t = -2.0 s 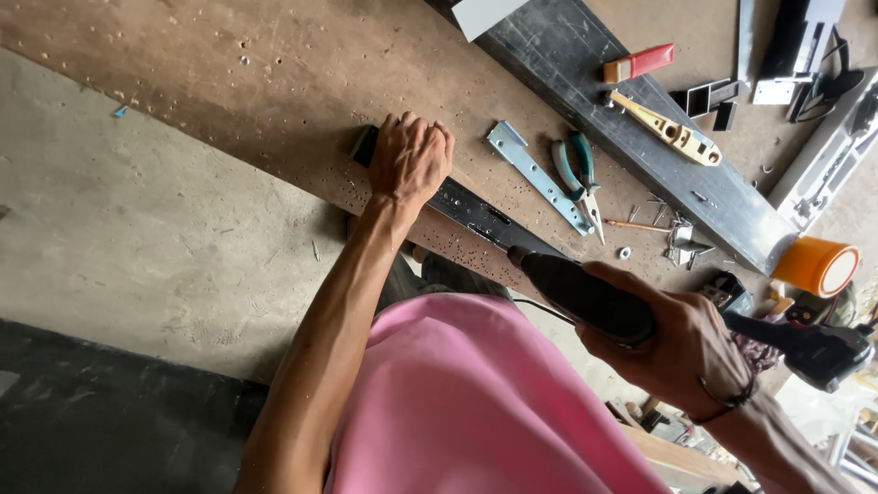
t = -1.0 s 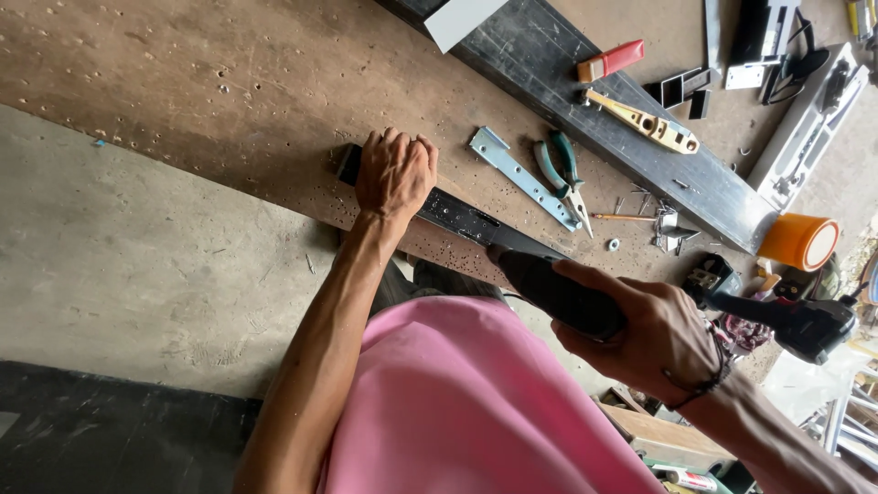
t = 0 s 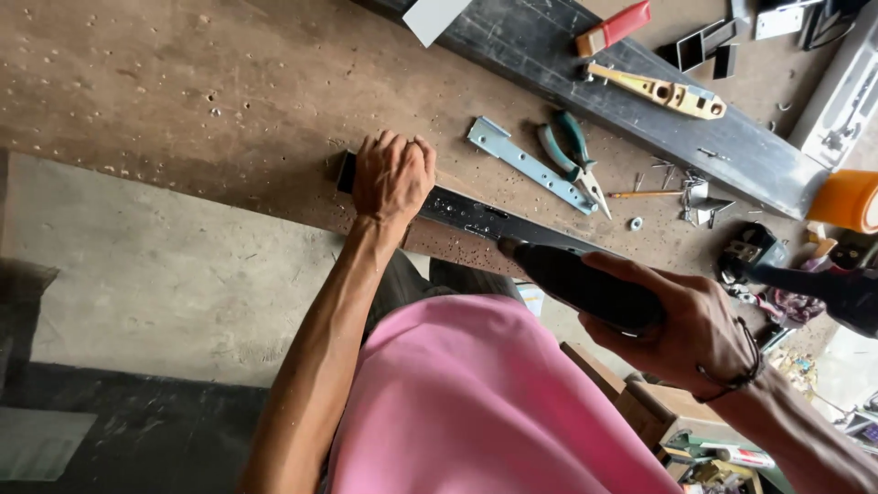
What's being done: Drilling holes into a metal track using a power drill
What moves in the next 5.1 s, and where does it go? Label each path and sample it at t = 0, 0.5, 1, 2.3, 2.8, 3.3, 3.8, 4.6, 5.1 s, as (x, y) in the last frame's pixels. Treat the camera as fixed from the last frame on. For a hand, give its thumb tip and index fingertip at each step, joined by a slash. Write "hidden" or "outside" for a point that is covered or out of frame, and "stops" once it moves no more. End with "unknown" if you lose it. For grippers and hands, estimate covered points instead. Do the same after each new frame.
long black aluminium track with drilled holes: (528, 235) (531, 232) (535, 235) (582, 255) (645, 186) outside outside (434, 227) (479, 227)
corded power drill: (590, 287) (581, 283) (584, 281) hidden hidden (684, 406) outside outside (683, 470)
left hand: (423, 140)/(415, 169) (419, 140)/(411, 169) (418, 139)/(411, 166) (552, 267)/(575, 239) (489, 347)/(460, 306) (219, 362)/(121, 363) (42, 420)/outside (453, 218)/(413, 224) (492, 232)/(480, 208)

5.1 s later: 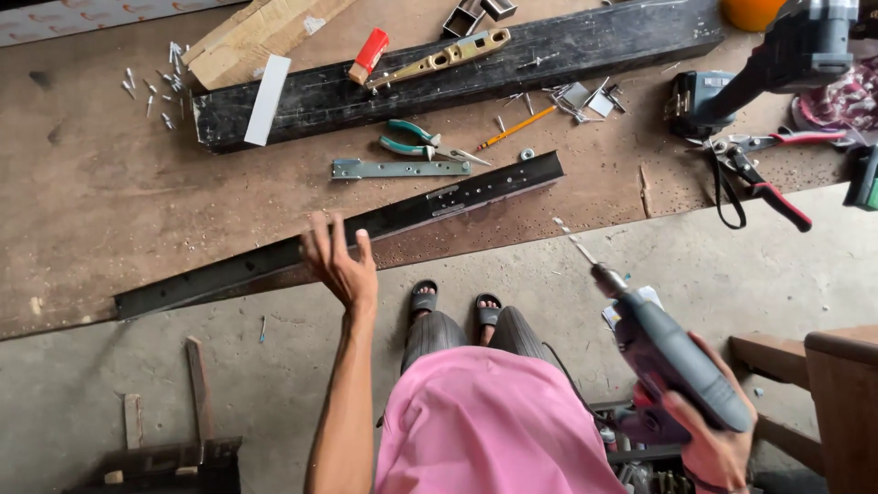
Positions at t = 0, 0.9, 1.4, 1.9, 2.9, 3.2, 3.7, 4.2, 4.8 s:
long black aluminium track with drilled holes: (346, 233) (331, 244) stops
corded power drill: (672, 360) (504, 292) (477, 279) (463, 285) (485, 278) (472, 283) (480, 283) (460, 290) (460, 290)
left hand: (363, 232)/(333, 219) (408, 238)/(393, 219) (406, 230)/(389, 217) (411, 231)/(391, 219) stops
right hand: (666, 400)/(693, 338) (484, 324)/(516, 276) (455, 316)/(482, 263) (446, 316)/(475, 265) (463, 311)/(493, 262) (455, 314)/(485, 265) (458, 316)/(491, 267) (443, 320)/(475, 268) (443, 316)/(475, 263)

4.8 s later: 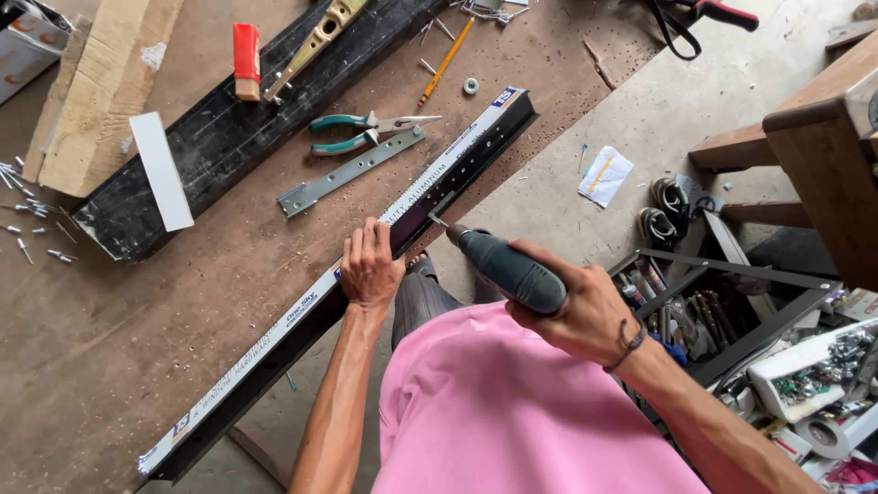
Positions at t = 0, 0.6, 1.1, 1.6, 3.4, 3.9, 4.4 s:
long black aluminium track with drilled holes: (339, 283) (340, 281) (336, 282) (334, 281) (344, 439) (378, 479) outside
corded power drill: (510, 270) (525, 255) (529, 249) (509, 258) (651, 135) (585, 60) (570, 40)
left hand: (409, 232)/(379, 230) (417, 233)/(380, 231) (419, 235)/(379, 230) (412, 233)/(380, 231) (357, 470)/(339, 436) unknown
right hand: (509, 305)/(510, 236) (511, 293)/(516, 226) (526, 288)/(530, 223) (509, 296)/(513, 231) (643, 196)/(663, 135) (581, 115)/(579, 64) (552, 100)/(562, 31)

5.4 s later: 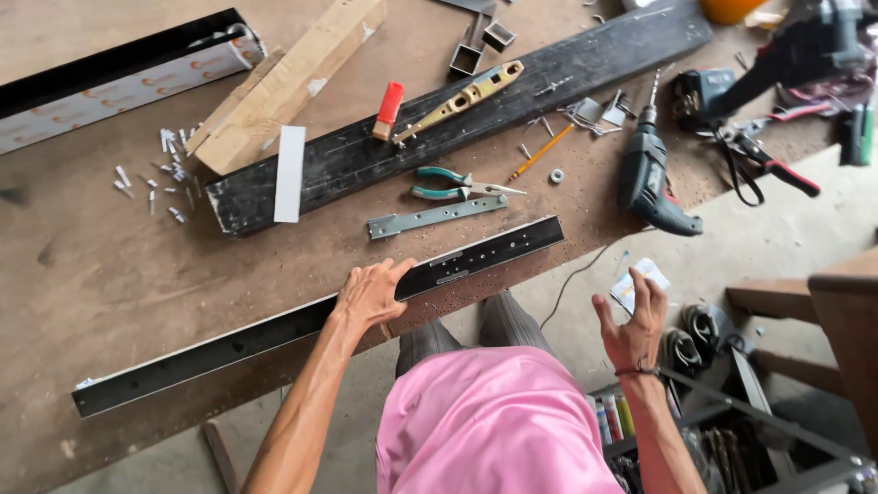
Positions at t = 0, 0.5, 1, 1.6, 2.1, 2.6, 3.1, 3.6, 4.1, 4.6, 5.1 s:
long black aluminium track with drilled holes: (329, 314) (336, 306) (336, 306) (348, 307) (350, 305) (354, 289) (284, 351) (343, 387) (344, 304) (334, 292) (334, 292)
left hand: (397, 301)/(413, 262) (397, 258)/(387, 236) (444, 256)/(423, 229) (435, 283)/(433, 256) (453, 277)/(458, 271) (437, 268)/(415, 248) (335, 308)/(298, 267) (330, 340)/(318, 317) (400, 303)/(415, 240) (423, 247)/(396, 233) (402, 240)/(398, 220)
right hand: (595, 295)/(632, 268) (581, 308)/(611, 283) (561, 231)/(562, 217) (561, 222)/(566, 216) (560, 233)/(558, 240) (583, 207)/(586, 217) (658, 238)/(651, 213) (786, 179)/(720, 233) (621, 159)/(575, 165) (536, 219)/(539, 194) (566, 222)/(572, 206)

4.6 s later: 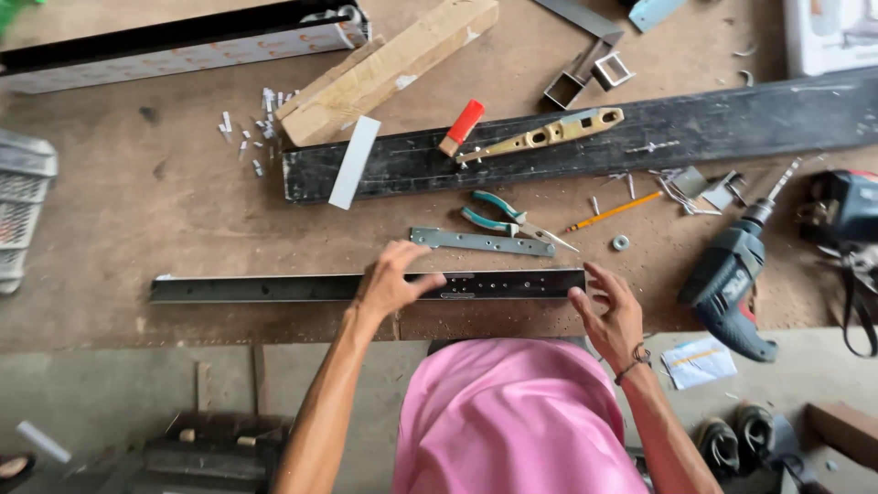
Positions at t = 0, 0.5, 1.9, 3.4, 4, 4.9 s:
long black aluminium track with drilled holes: (368, 287) (368, 287) (359, 303) (367, 301) stops
flat steel bracket with holes: (481, 242) (485, 247) (667, 355) (612, 325) stops
left hand: (446, 279)/(430, 253) (435, 259)/(438, 237) (440, 327)/(454, 291) (470, 322)/(480, 294) (480, 323)/(479, 292) (480, 322)/(478, 297)
right hand: (573, 289)/(588, 263) (602, 305)/(619, 288) (788, 388)/(751, 373) (629, 322)/(609, 326) (622, 315)/(610, 330) (597, 325)/(591, 328)

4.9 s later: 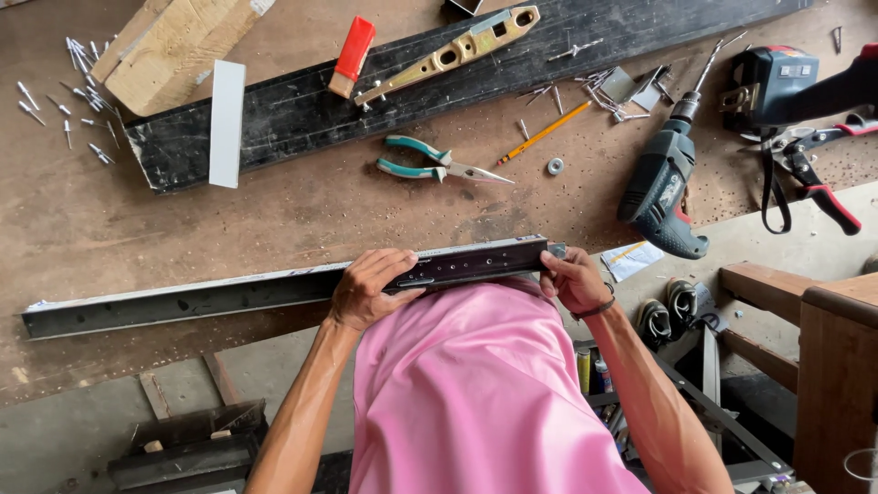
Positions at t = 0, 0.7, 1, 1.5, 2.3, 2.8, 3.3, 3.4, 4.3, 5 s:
long black aluminium track with drilled holes: (294, 288) (294, 286) (294, 287) (296, 286) (297, 288) (302, 287) (339, 275) (344, 271) (321, 277) (326, 277)
left hand: (425, 286)/(416, 260) (425, 286)/(417, 261) (425, 283)/(418, 258) (425, 281)/(418, 259) (428, 285)/(415, 256) (530, 180)/(537, 175) (614, 136)/(619, 120) (608, 131)/(610, 124) (480, 256)/(486, 255) (488, 261)/(493, 252)
right hand: (543, 256)/(539, 261) (547, 251)/(543, 265) (547, 244)/(542, 261) (545, 242)/(542, 261) (549, 240)/(544, 256) (539, 245)/(538, 259) (527, 241)/(524, 251) (527, 241)/(523, 250) (533, 238)/(528, 251) (530, 240)/(535, 257)

